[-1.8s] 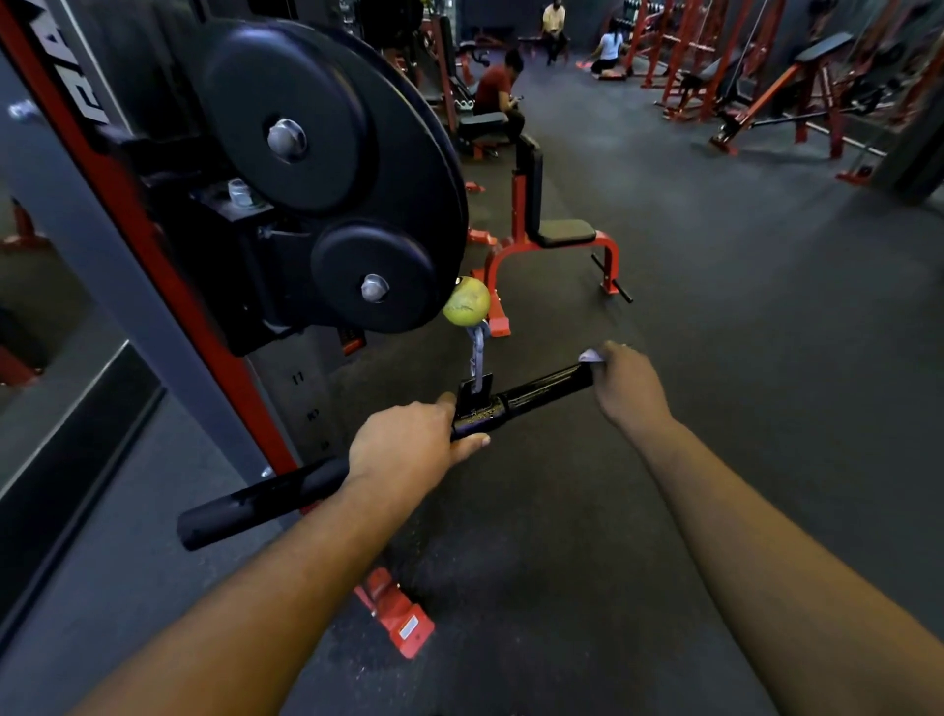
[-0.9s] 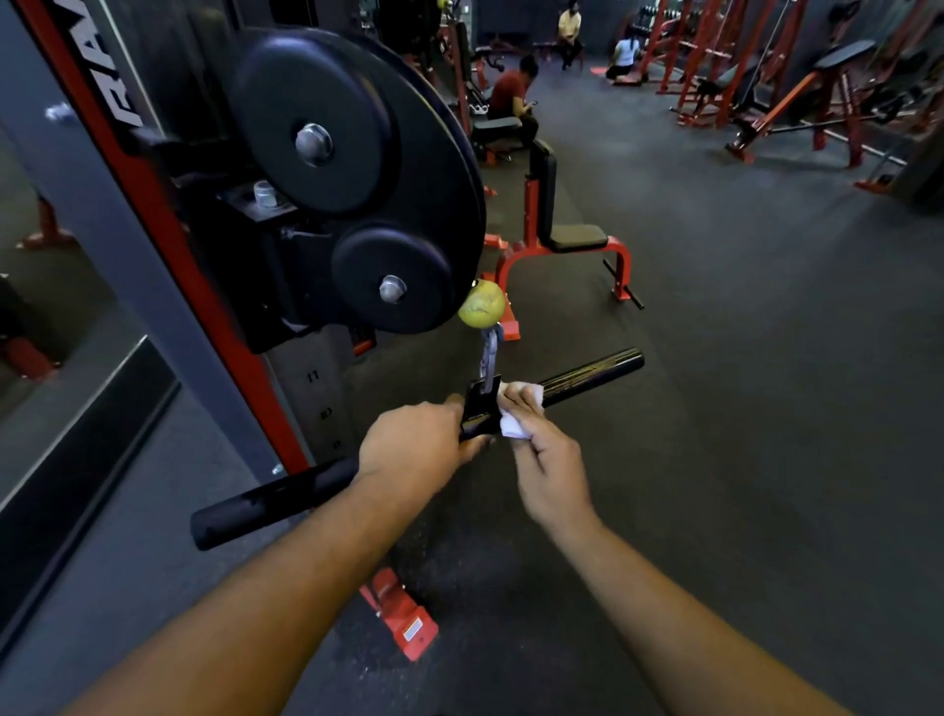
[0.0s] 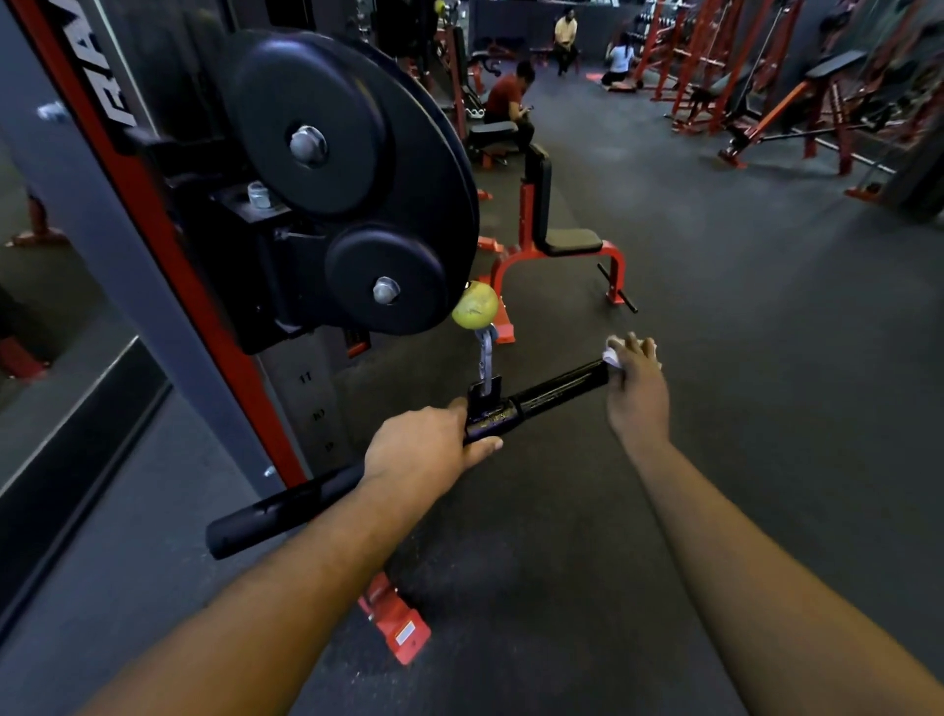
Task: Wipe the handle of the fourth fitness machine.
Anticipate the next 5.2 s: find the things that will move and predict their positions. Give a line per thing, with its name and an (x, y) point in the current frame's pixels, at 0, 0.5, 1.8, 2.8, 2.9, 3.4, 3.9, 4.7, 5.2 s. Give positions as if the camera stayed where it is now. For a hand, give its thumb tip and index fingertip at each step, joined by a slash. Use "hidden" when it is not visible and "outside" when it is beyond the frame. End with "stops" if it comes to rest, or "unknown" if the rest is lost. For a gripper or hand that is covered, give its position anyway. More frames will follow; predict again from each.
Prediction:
white cleaning wipe: (615, 357) (535, 377) (379, 454) (368, 536) (409, 483) (417, 508) (403, 551) (433, 432) (433, 428)
black straight cable bar: (487, 419) (493, 394) (464, 397) (480, 393) (482, 391) (484, 393) (469, 388) (483, 395) (481, 395)
left hand: (496, 434)/(460, 407) (441, 440)/(424, 375) (328, 528)/(310, 501) (355, 553)/(330, 531) (360, 550)/(332, 525) (363, 553)/(335, 530) (372, 557)/(344, 541) (381, 567)/(349, 558) (375, 565)/(343, 554)
right hand: (616, 371)/(610, 341) (531, 409)/(523, 358) (394, 475)/(371, 440) (393, 577)/(353, 534) (430, 516)/(405, 476) (436, 540)/(415, 499) (405, 557)/(398, 518) (509, 398)/(445, 410) (513, 393)/(441, 408)

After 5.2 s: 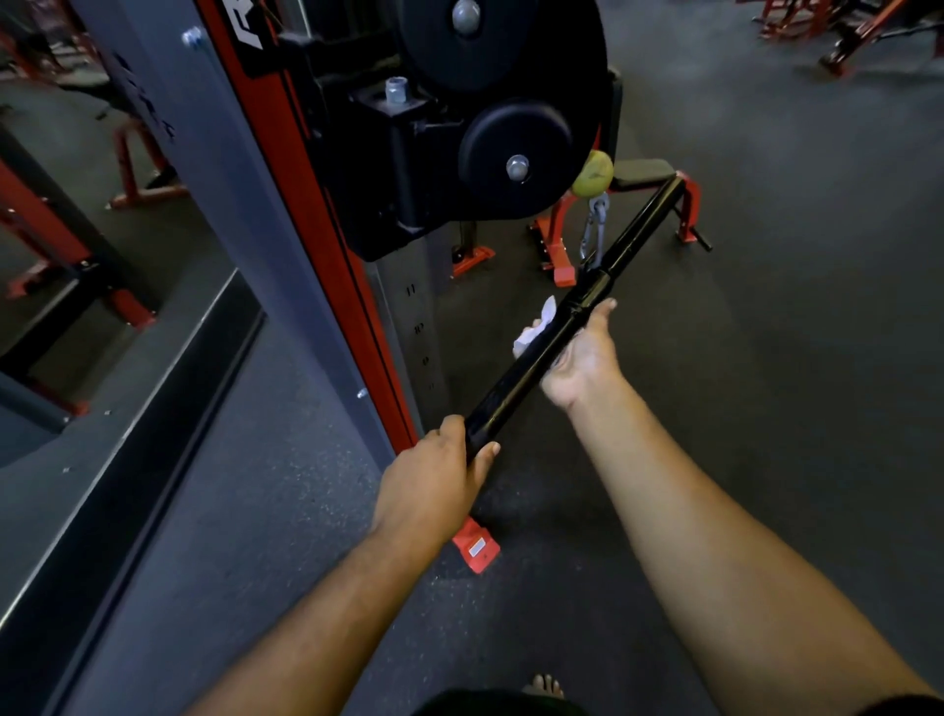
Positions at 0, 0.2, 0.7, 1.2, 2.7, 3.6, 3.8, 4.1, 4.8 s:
white cleaning wipe: (537, 329) (478, 390) (494, 366) (476, 375) (469, 393) (528, 314) (528, 335) (440, 429) (507, 417)
black straight cable bar: (588, 292) (585, 296) (584, 301) (583, 301) (581, 302) (584, 304) (581, 307) stops
left hand: (495, 441)/(463, 435) (489, 442)/(454, 438) (459, 449)/(442, 432) (455, 442)/(416, 401) (451, 449)/(440, 432) (437, 442)/(426, 423) (441, 445)/(431, 424) (435, 457)/(437, 436) (421, 463)/(420, 413)
right hand: (616, 295)/(547, 308) (555, 356)/(478, 361) (566, 340)/(493, 342) (555, 347)/(478, 347) (495, 411)/(468, 383) (570, 352)/(547, 316) (541, 373)/(517, 349) (489, 459)/(447, 428) (532, 418)/(516, 398)

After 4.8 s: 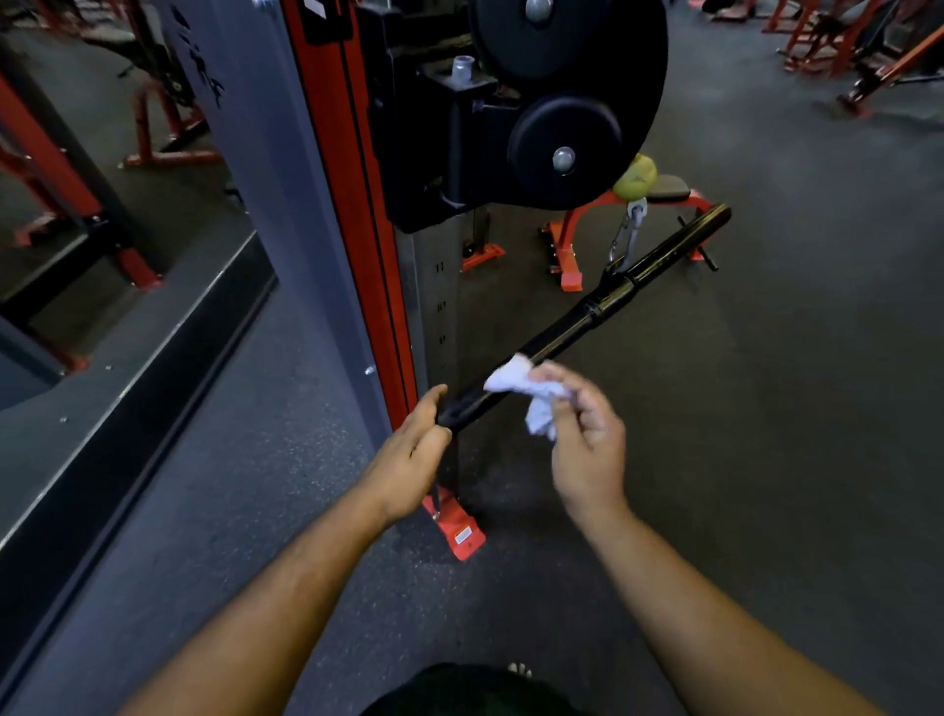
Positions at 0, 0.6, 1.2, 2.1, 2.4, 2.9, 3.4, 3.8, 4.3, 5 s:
white cleaning wipe: (529, 391) (476, 429) (540, 335) (562, 354) (538, 349) (567, 334) (559, 324) (556, 321) (521, 349) (616, 322)
left hand: (446, 425)/(444, 383) (453, 416)/(462, 387) (465, 404)/(460, 404) (471, 407)/(448, 404) (487, 411)/(463, 415) (499, 415)/(471, 411) (508, 419)/(477, 414) (505, 417)/(475, 408) (500, 412)/(471, 409) (470, 401)/(463, 380)
right hand: (553, 395)/(539, 375) (496, 466)/(468, 428) (550, 371)/(531, 340) (580, 388)/(570, 344) (536, 398)/(526, 351) (599, 321)/(556, 310) (626, 307)/(547, 301) (635, 299)/(545, 301) (589, 319)/(520, 329) (616, 338)/(612, 318)

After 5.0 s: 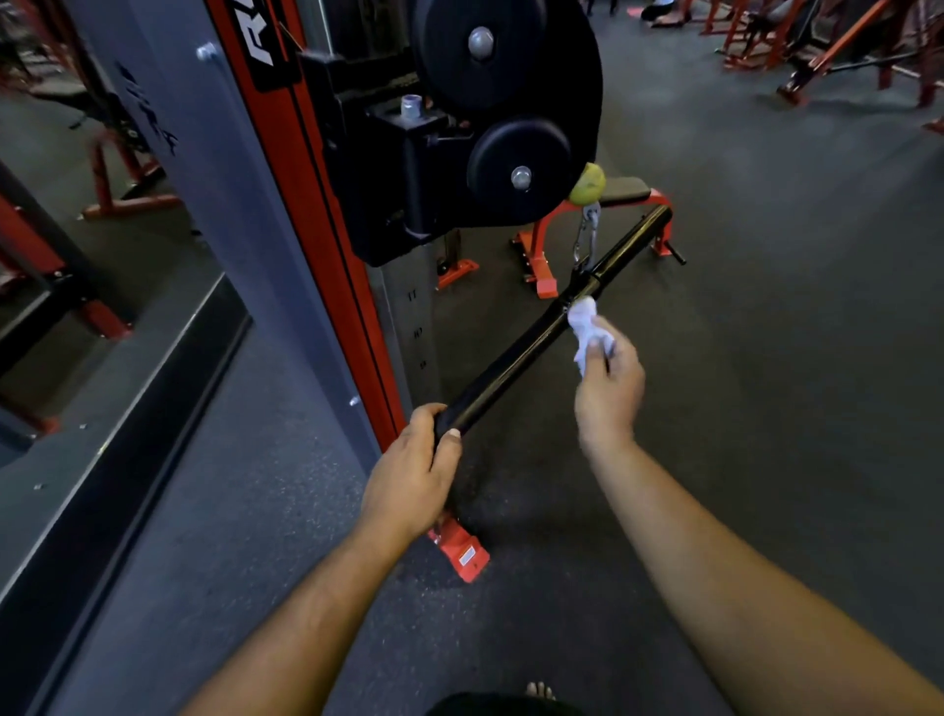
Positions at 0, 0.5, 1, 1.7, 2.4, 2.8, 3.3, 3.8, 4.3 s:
white cleaning wipe: (590, 332) (455, 416) (434, 412) (469, 446) (548, 396) (491, 366) (516, 343) (600, 283) (640, 283)
black straight cable bar: (580, 294) (569, 298) (574, 297) (580, 298) (580, 295) (575, 297) (585, 302) (570, 313) (580, 322)
left hand: (455, 427)/(446, 407) (440, 420)/(446, 403) (423, 392)/(447, 399) (424, 402)/(436, 396) (464, 416)/(447, 403) (459, 411)/(442, 420) (484, 399)/(455, 393) (552, 347)/(517, 327) (556, 355)/(524, 337)
right hand: (592, 348)/(586, 329) (493, 451)/(459, 412) (456, 448)/(428, 414) (491, 451)/(474, 431) (550, 388)/(536, 382) (501, 406)/(477, 378) (532, 390)/(501, 356) (588, 312)/(591, 274) (640, 309)/(636, 272)

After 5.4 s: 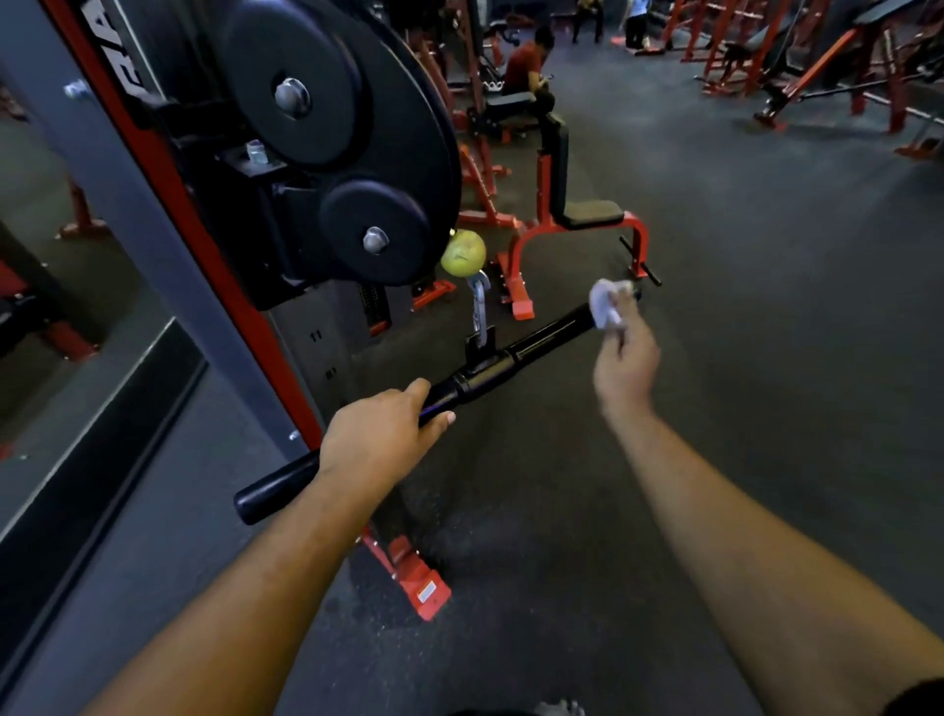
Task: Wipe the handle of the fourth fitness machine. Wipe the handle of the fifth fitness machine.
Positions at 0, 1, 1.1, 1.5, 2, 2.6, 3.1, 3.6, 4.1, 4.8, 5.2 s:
white cleaning wipe: (608, 303) (515, 419) (522, 426) (554, 327) (571, 287) (545, 418) (679, 393) (780, 341) (716, 269) (626, 189) (551, 155)
left hand: (450, 408)/(421, 387) (471, 415)/(434, 413) (474, 417)/(437, 419) (467, 432)/(432, 433) (456, 430)/(419, 424) (498, 435)/(469, 396) (661, 414)/(653, 424) (800, 341)/(768, 339) (698, 271)/(698, 269) (612, 190)/(602, 191) (565, 138)/(538, 139)
right hand: (612, 329)/(605, 298) (528, 424)/(513, 402) (536, 413)/(519, 407) (575, 324)/(555, 313) (554, 320)/(539, 305) (562, 388)/(545, 380) (683, 380)/(686, 378) (793, 334)/(789, 339) (731, 252)/(722, 261) (629, 171)/(623, 174) (546, 132)/(545, 138)

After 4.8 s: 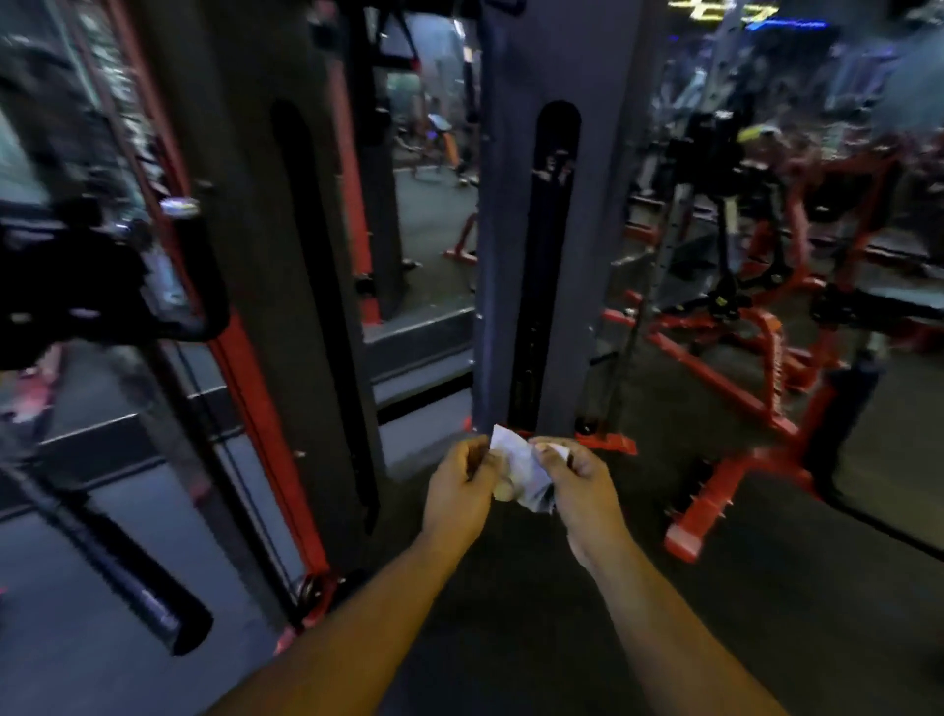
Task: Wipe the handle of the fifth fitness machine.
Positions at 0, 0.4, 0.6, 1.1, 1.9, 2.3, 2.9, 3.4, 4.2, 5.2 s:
white cleaning wipe: (525, 468) (401, 357) (335, 342) (236, 245) (166, 257) (174, 286) (221, 257) (210, 285) (138, 302) (181, 326)
left hand: (494, 453)/(495, 446) (343, 344)/(324, 329) (260, 330)/(237, 315) (113, 276)/(78, 240) outside outside outside outside outside outside
right hand: (542, 447)/(532, 445) (417, 329)/(409, 334) (348, 313)/(336, 312) (253, 218)/(235, 215) (152, 214)/(160, 252) (161, 248)/(174, 273) (227, 248)/(210, 240) (239, 312)/(195, 281) (142, 331)/(127, 317) (184, 358)/(193, 364)

